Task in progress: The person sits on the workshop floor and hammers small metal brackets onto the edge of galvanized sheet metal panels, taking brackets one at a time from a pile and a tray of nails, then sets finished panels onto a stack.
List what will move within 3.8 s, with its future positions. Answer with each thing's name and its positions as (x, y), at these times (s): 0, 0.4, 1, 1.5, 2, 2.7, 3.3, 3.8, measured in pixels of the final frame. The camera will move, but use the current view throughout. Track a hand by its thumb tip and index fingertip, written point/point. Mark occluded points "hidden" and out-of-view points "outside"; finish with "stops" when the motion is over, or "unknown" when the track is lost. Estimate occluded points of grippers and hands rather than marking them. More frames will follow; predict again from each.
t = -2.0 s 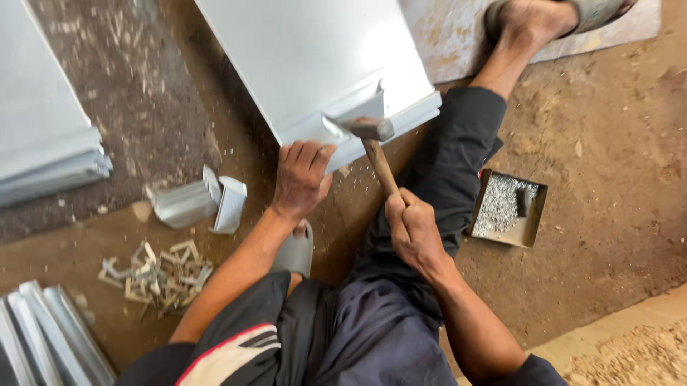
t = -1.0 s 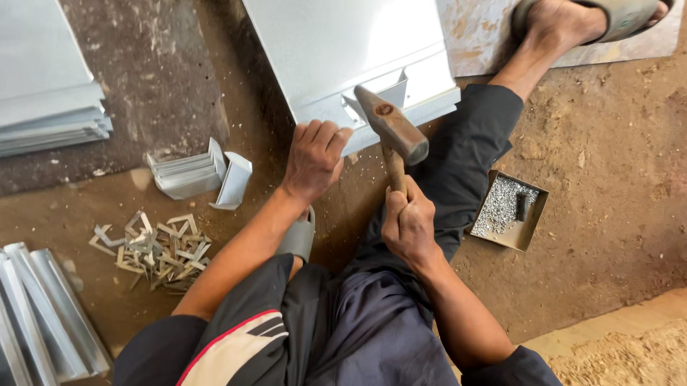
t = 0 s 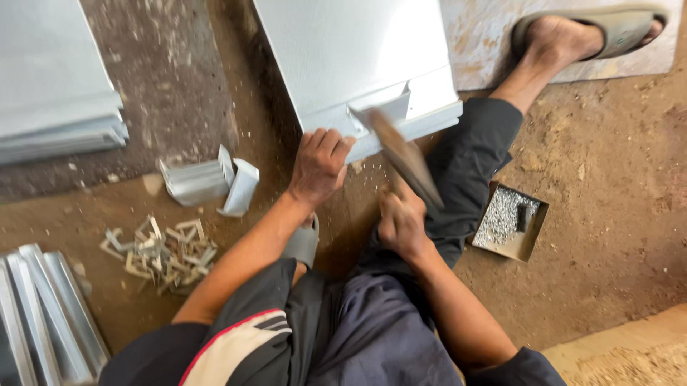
wooden-handled hammer: (399, 172) (379, 149) (371, 200) (362, 183) (358, 179) (360, 181) (360, 176) (371, 185)
galvanized sheet panel with bracket: (356, 60) (354, 47) (347, 25) (55, 11) outside outside outside hidden
galvanized sheet panel: (45, 59) (45, 59) (45, 59) (45, 59) (45, 59) (45, 59) outside hidden
left hand: (341, 160)/(353, 138) (340, 160)/(351, 140) (397, 141)/(408, 96) (167, 160)/(50, 99) outside (54, 152)/(37, 141) (10, 51)/(7, 30) unknown
right hand: (393, 189)/(390, 203) (388, 187)/(387, 204) (358, 205)/(367, 224) (358, 200)/(364, 212) (359, 196)/(364, 206) (362, 200)/(367, 211) (361, 199)/(369, 210) (379, 188)/(375, 176)

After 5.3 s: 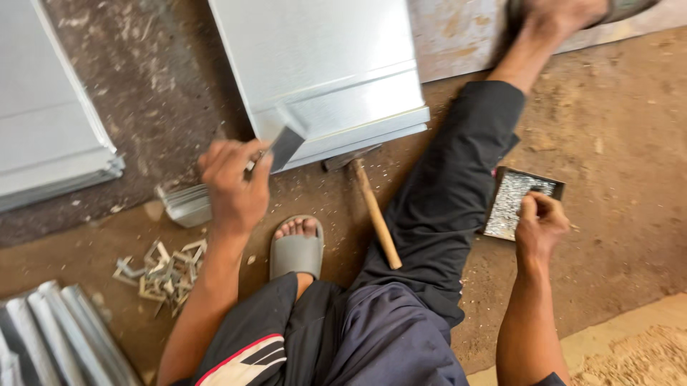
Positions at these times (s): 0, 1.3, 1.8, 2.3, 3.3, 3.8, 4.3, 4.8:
wooden-handled hammer: (368, 197) (368, 197) (368, 197) (368, 197) (412, 193) (397, 152) (393, 151) (428, 174)
galvanized sheet panel: (320, 62) (320, 62) (321, 49) (331, 57) (321, 67) (320, 64) (313, 62) (317, 80)
bent metal bracket: (281, 148) (340, 112) (351, 105) (357, 92) (352, 116) stops
left hand: (268, 159)/(268, 153) (393, 191)/(396, 177) (345, 129)/(357, 97) (348, 140)/(351, 76) (346, 142)/(351, 102) (374, 152)/(351, 103) (372, 150)/(353, 104) (368, 152)/(354, 102)
right hand: (522, 196)/(524, 191) (419, 181)/(418, 174) (374, 171)/(373, 168) (372, 133)/(375, 130) (417, 228)/(414, 245) (404, 193)/(407, 214) (401, 191)/(404, 214) (412, 199)/(406, 217)

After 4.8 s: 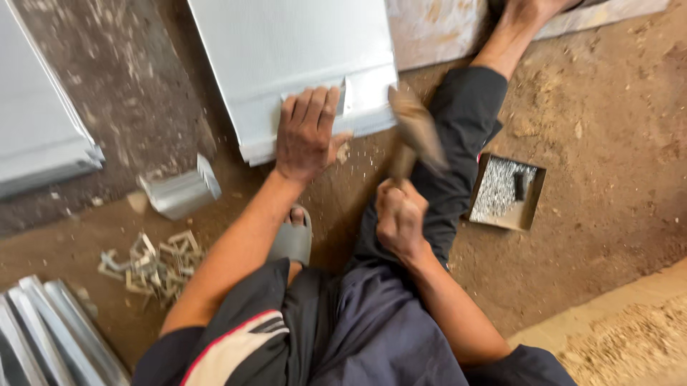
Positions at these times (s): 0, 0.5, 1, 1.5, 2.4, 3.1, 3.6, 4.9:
wooden-handled hammer: (408, 155) (383, 133) (408, 168) (401, 122) (373, 196) (373, 196) (373, 196) (400, 201)
galvanized sheet panel: (296, 62) (291, 38) (298, 58) (292, 44) (295, 62) (293, 45) (281, 18) (285, 37)
left hand: (351, 137)/(335, 86) (353, 136)/(333, 86) (352, 136)/(334, 85) (353, 137)/(335, 85) (349, 142)/(333, 93) (344, 144)/(333, 88) (320, 120)/(329, 80) (325, 142)/(333, 92)
right hand: (393, 181)/(388, 200) (385, 177)/(380, 196) (388, 184)/(382, 197) (399, 147)/(385, 172) (458, 189)/(467, 180) (511, 191)/(510, 199) (396, 162)/(396, 156) (399, 234)/(395, 225)

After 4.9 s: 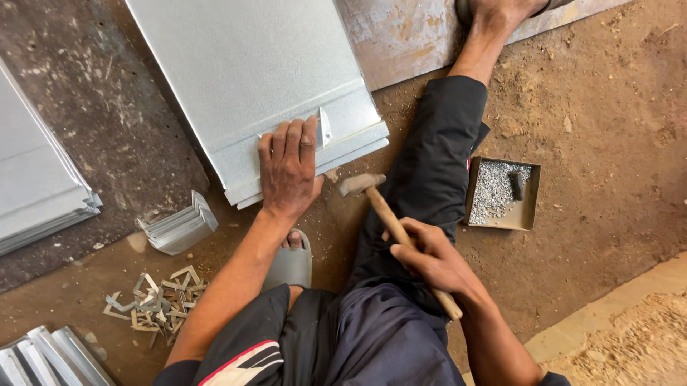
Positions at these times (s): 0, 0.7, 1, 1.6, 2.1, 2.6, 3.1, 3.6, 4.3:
wooden-handled hammer: (386, 217) (352, 157) (340, 156) (337, 157) (360, 178) (326, 164) (356, 181) (371, 217) (361, 225)
galvanized sheet panel: (255, 75) (262, 88) (259, 88) (259, 86) (255, 83) (254, 70) (261, 87) (256, 79) (269, 75)
bent metal bracket: (316, 131) (314, 132) (311, 131) (312, 132) (313, 131) (312, 132) (312, 131) (313, 130) (325, 116)
left hand: (310, 167)/(309, 120) (311, 163)/(308, 120) (308, 158)/(308, 119) (306, 158)/(308, 120) (307, 158)/(308, 120) (305, 156)/(309, 119) (307, 154)/(308, 118) (306, 151)/(311, 116) (321, 147)/(322, 103)
right hand: (392, 249)/(387, 241) (370, 184)/(372, 201) (367, 185)/(371, 202) (362, 188)/(367, 205) (365, 197)/(364, 210) (361, 192)/(365, 208) (367, 190)/(368, 207) (368, 232)/(379, 245) (475, 202)/(479, 199)

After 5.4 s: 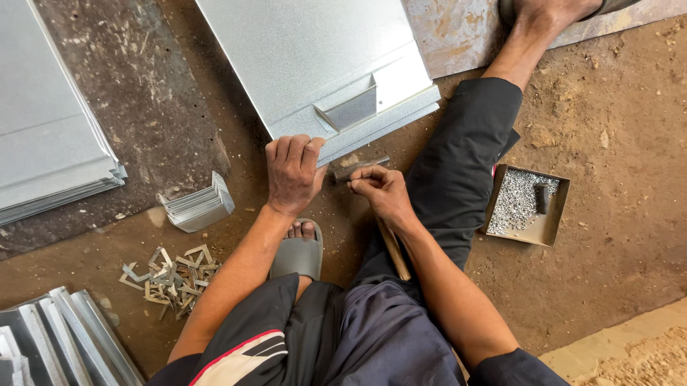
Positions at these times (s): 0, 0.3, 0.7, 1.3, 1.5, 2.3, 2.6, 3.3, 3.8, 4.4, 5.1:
wooden-handled hammer: (382, 223) (382, 223) (379, 205) (378, 199) (397, 215) (364, 161) (360, 156) (395, 194) (362, 163) (370, 210) (370, 210)
galvanized sheet panel: (318, 62) (329, 59) (322, 69) (318, 66) (321, 68) (327, 67) (320, 55) (332, 77) (322, 61) (322, 69) (318, 49)
bent metal bracket: (350, 108) (359, 88) (359, 109) (358, 110) (358, 110) (368, 104) (369, 101) (368, 104) (367, 102) (362, 109) (360, 102)
left hand: (327, 163)/(322, 141) (333, 156)/(319, 131) (339, 167)/(333, 140) (340, 170)/(333, 143) (348, 146)/(334, 123) (353, 104)/(353, 99) (354, 103)/(353, 96) (355, 104)/(352, 94) (356, 103)/(349, 92) (352, 104)/(345, 91) (353, 108)/(344, 92)
right hand: (354, 182)/(353, 177) (349, 150)/(351, 145) (367, 195)/(377, 186) (372, 220)/(388, 217) (394, 233)/(395, 231) (385, 197)/(392, 211) (379, 191)/(388, 210) (384, 201)/(385, 217) (379, 188)/(382, 209) (394, 210)/(410, 208) (516, 208)/(516, 214)

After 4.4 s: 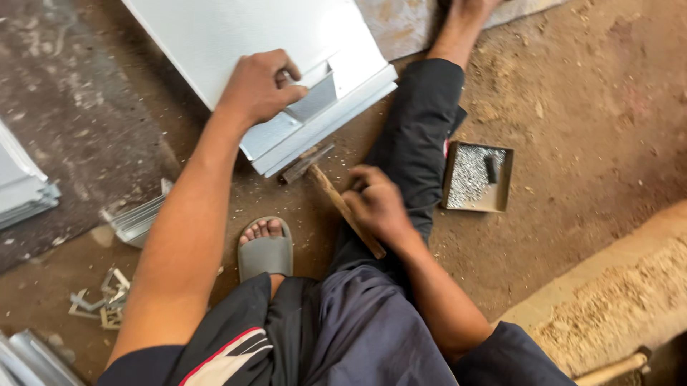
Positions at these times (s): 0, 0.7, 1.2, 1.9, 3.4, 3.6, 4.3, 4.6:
wooden-handled hammer: (333, 195) (333, 195) (333, 195) (333, 195) (321, 138) (336, 151) (315, 131) (360, 169)
galvanized sheet panel: (266, 59) (259, 38) (259, 43) (277, 35) (273, 59) (274, 61) (267, 45) (282, 57)
bent metal bracket: (312, 98) (309, 91) (309, 95) (318, 64) (311, 91) stops
left hand: (302, 94)/(293, 80) (303, 97)/(292, 82) (290, 157)/(290, 128) (293, 150)/(283, 111) (294, 157)/(295, 131) (295, 156)/(295, 131) stops
right hand: (356, 195)/(371, 191) (468, 181)/(468, 187) (425, 165)/(427, 159) (315, 143)/(317, 129) (339, 174)/(347, 192) (340, 173)/(345, 190) (340, 171)/(345, 189) (345, 178)/(345, 194)

